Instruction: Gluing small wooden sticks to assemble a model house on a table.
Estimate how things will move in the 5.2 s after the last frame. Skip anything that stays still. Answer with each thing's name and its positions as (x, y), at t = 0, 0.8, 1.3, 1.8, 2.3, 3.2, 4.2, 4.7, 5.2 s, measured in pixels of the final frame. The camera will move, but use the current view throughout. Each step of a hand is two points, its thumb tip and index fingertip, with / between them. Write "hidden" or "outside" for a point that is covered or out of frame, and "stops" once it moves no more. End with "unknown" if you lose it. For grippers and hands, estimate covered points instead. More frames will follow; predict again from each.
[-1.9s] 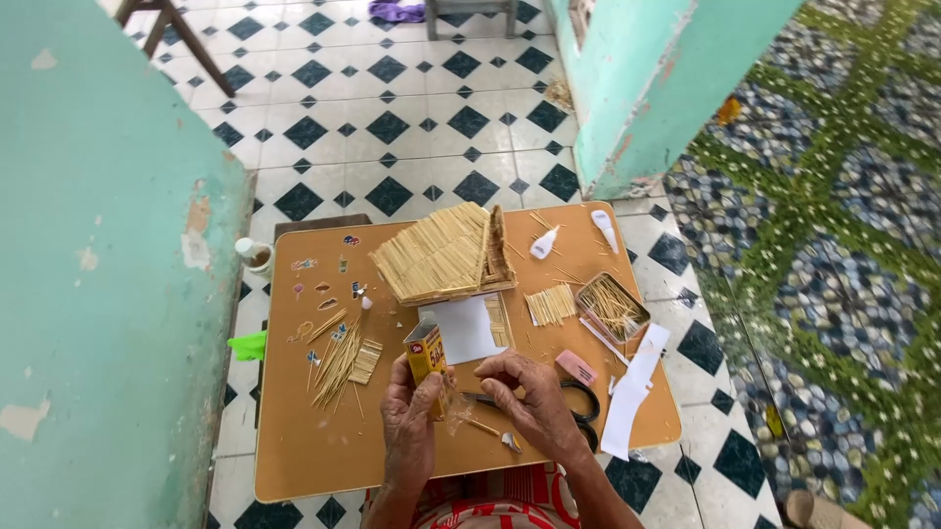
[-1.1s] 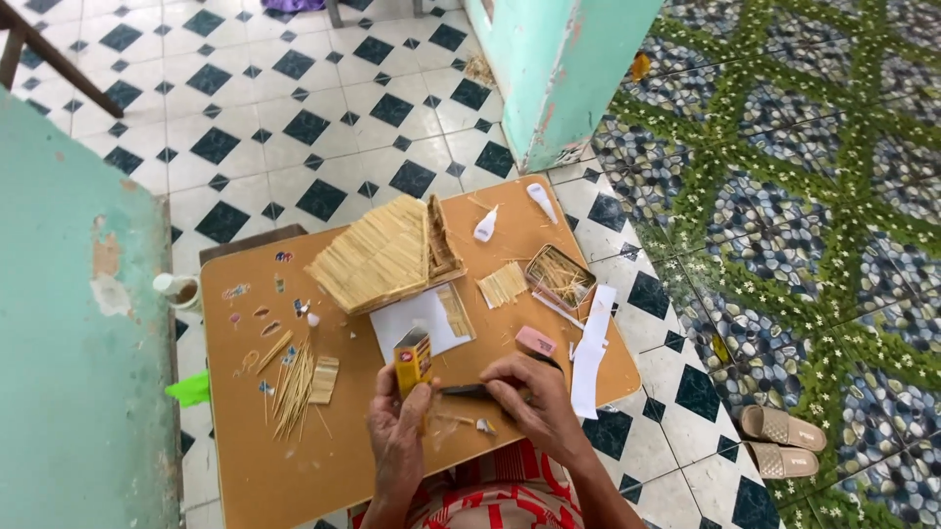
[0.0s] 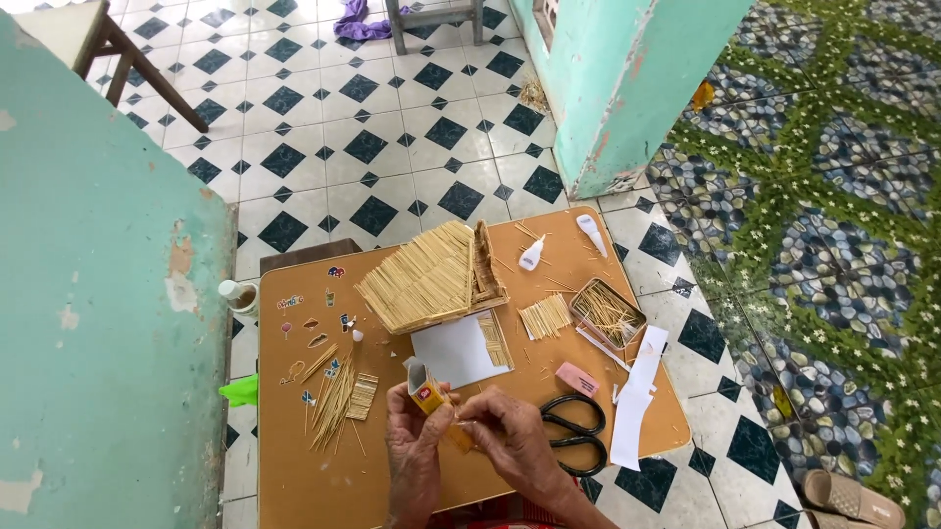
yellow 502 glue box: (435, 407) (441, 384) (426, 384) (429, 395) (420, 399) (416, 393) (471, 392) (522, 423) (519, 400)
clear plastic wrapper: (465, 426) (497, 421) (485, 414) (494, 412) (491, 419) (466, 434) (486, 446) (500, 457) (513, 468)
left hand: (446, 407)/(427, 386) (448, 396)/(432, 367) (429, 397)/(410, 367) (434, 400)/(404, 376) (422, 406)/(394, 378) (412, 403)/(419, 378) (452, 402)/(480, 359) (491, 427)/(530, 408) (499, 407)/(520, 379)
right hand: (462, 421)/(463, 418) (467, 431)/(467, 387) (451, 427)/(453, 385) (465, 430)/(464, 391) (485, 407)/(476, 402) (453, 430)/(451, 423) (499, 450)/(498, 442) (523, 442)/(536, 379) (529, 403)/(531, 390)

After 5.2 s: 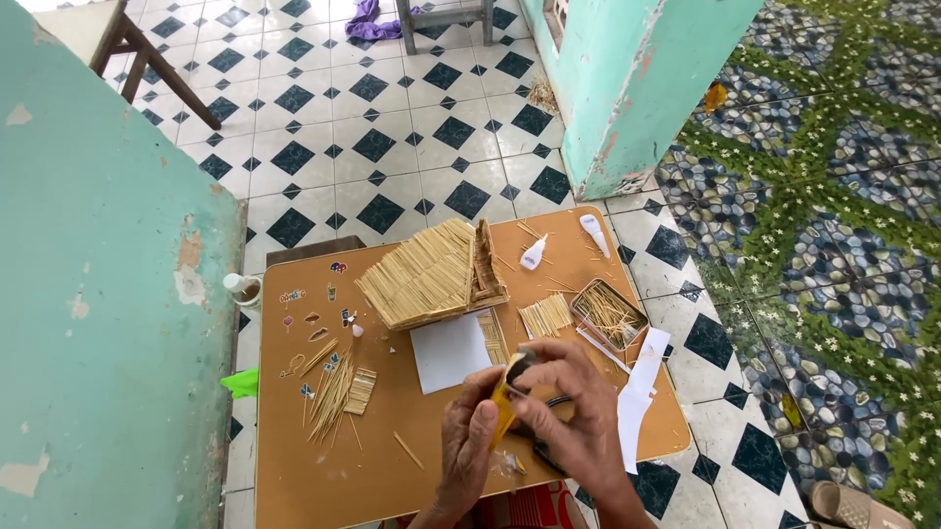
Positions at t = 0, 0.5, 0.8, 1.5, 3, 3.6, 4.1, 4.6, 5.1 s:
yellow 502 glue box: (509, 397) (487, 395) (539, 413) (464, 412) (464, 400) (469, 396) (474, 396) (474, 396) (484, 395)
clear plastic wrapper: (501, 464) (492, 469) (488, 476) (480, 493) (479, 469) (485, 471) (490, 469) stops
small white glue bottle: (534, 253) (534, 253) (534, 253) (534, 253) (537, 248) (567, 230) (576, 249) stops
left hand: (489, 403)/(512, 376) (486, 418)/(464, 391) (522, 428)/(530, 426) (473, 427)/(476, 405) (454, 408)/(469, 385) (459, 409)/(475, 388) (465, 406)/(479, 384) (464, 405)/(482, 386) (466, 395)/(496, 381)
right hand: (516, 399)/(519, 386) (501, 397)/(502, 358) (546, 418)/(544, 394) (578, 425)/(579, 390) (525, 248)/(541, 257) (551, 237)/(568, 241) (575, 257)/(579, 247) (570, 259)/(576, 246) (584, 267)/(592, 242)

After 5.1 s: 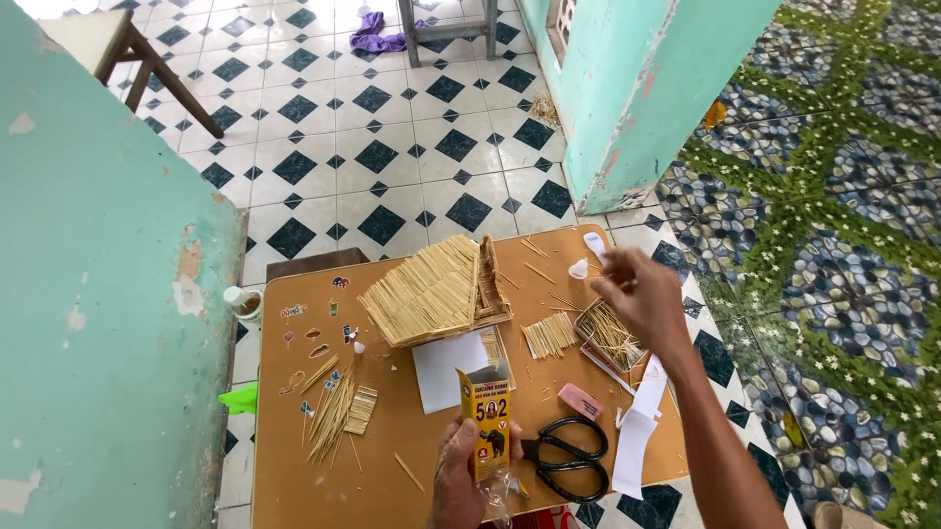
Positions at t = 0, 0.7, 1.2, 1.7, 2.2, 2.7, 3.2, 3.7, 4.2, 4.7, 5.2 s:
yellow 502 glue box: (490, 419) (448, 396) (337, 435) (301, 493) (363, 448) (373, 419) (368, 430) (492, 424) (524, 425) (529, 442) (537, 466)
clear plastic wrapper: (498, 492) (496, 450) (560, 390) hidden hidden hidden hidden (387, 441) stops
left hand: (472, 418)/(502, 403) (438, 402)/(462, 379) (345, 445)/(334, 399) (255, 519)/(305, 444) (357, 454)/(357, 413) (358, 419)/(355, 388) (353, 427)/(356, 401) (494, 422)/(484, 402) (512, 433)/(517, 395) (543, 462)/(540, 410) (542, 473)/(549, 434)
right hand: (591, 288)/(600, 263) (508, 454)/(510, 452) (573, 412)/(576, 414) (379, 461)/(372, 462) (380, 453)/(362, 425) (407, 469)/(374, 430) (407, 480)/(391, 439) (528, 438)/(522, 406) (537, 433)/(538, 414) (560, 449)/(563, 417) (553, 462)/(551, 429)

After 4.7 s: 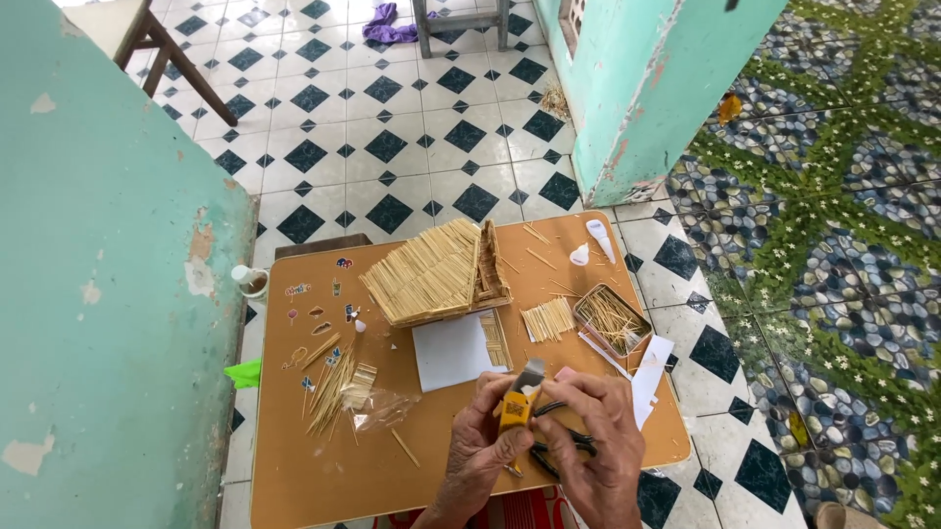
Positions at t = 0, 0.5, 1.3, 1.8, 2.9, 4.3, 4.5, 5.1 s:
yellow 502 glue box: (516, 410) (524, 434) (544, 462) (492, 429) (342, 346) (366, 291) stops
left hand: (529, 429)/(529, 381) (527, 440)/(538, 406) (538, 450)/(540, 428) (493, 426)/(506, 400) (328, 317)/(339, 308) (352, 259)/(360, 266) stops
right hand: (545, 416)/(549, 386) (540, 431)/(539, 399) (559, 446)/(563, 442) (579, 429)/(584, 400) (516, 278)/(522, 274) (474, 257)/(481, 249) stops

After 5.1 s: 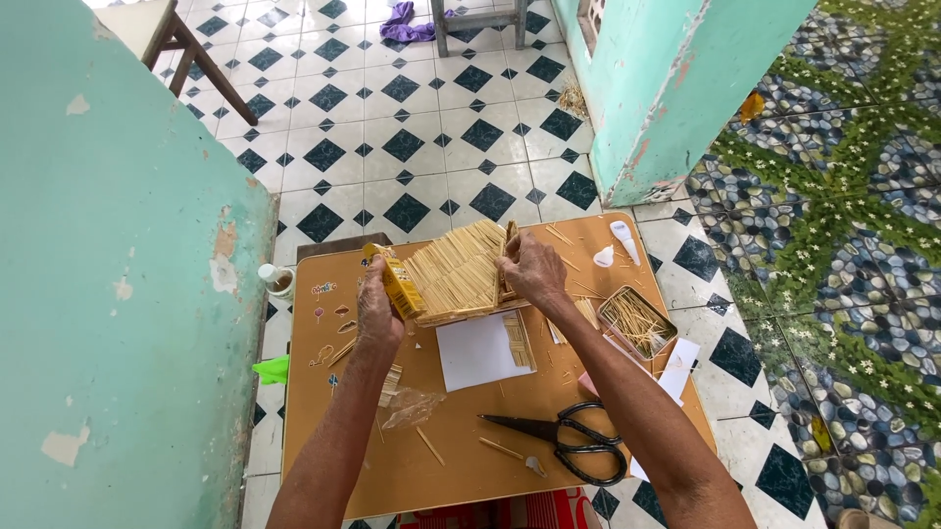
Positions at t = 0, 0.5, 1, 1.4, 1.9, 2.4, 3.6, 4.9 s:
yellow 502 glue box: (396, 285) (396, 283) (394, 271) (394, 268) (400, 272) (403, 277) (392, 385) (355, 305)
left hand: (381, 255)/(389, 258) (376, 256)/(384, 258) (378, 243)/(383, 245) (377, 240)/(385, 242) (382, 245)/(391, 247) (384, 249)/(394, 254) (410, 394)/(387, 368) (463, 243)/(464, 232)
right hand: (499, 260)/(506, 252) (495, 260)/(504, 250) (497, 249)/(505, 241) (496, 250)/(504, 242) (496, 255)/(504, 248) (503, 259)/(508, 251) (556, 276)/(552, 273) (528, 259)/(522, 254)

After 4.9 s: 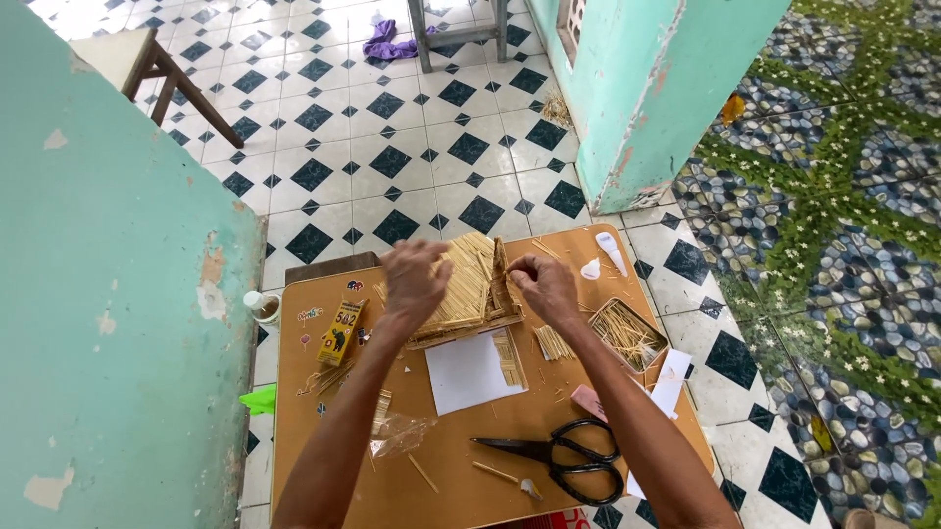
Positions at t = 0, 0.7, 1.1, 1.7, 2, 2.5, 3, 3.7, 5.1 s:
left hand: (447, 264)/(448, 253) (466, 264)/(472, 250) (467, 266)/(475, 256) (469, 267)/(478, 251) (471, 266)/(479, 253) (471, 268)/(486, 254) (471, 268)/(486, 252) (473, 267)/(481, 261) (474, 283)/(483, 281)
right hand: (513, 277)/(508, 271) (507, 283)/(504, 281) (504, 285)/(501, 282) (497, 282)/(494, 280) stops

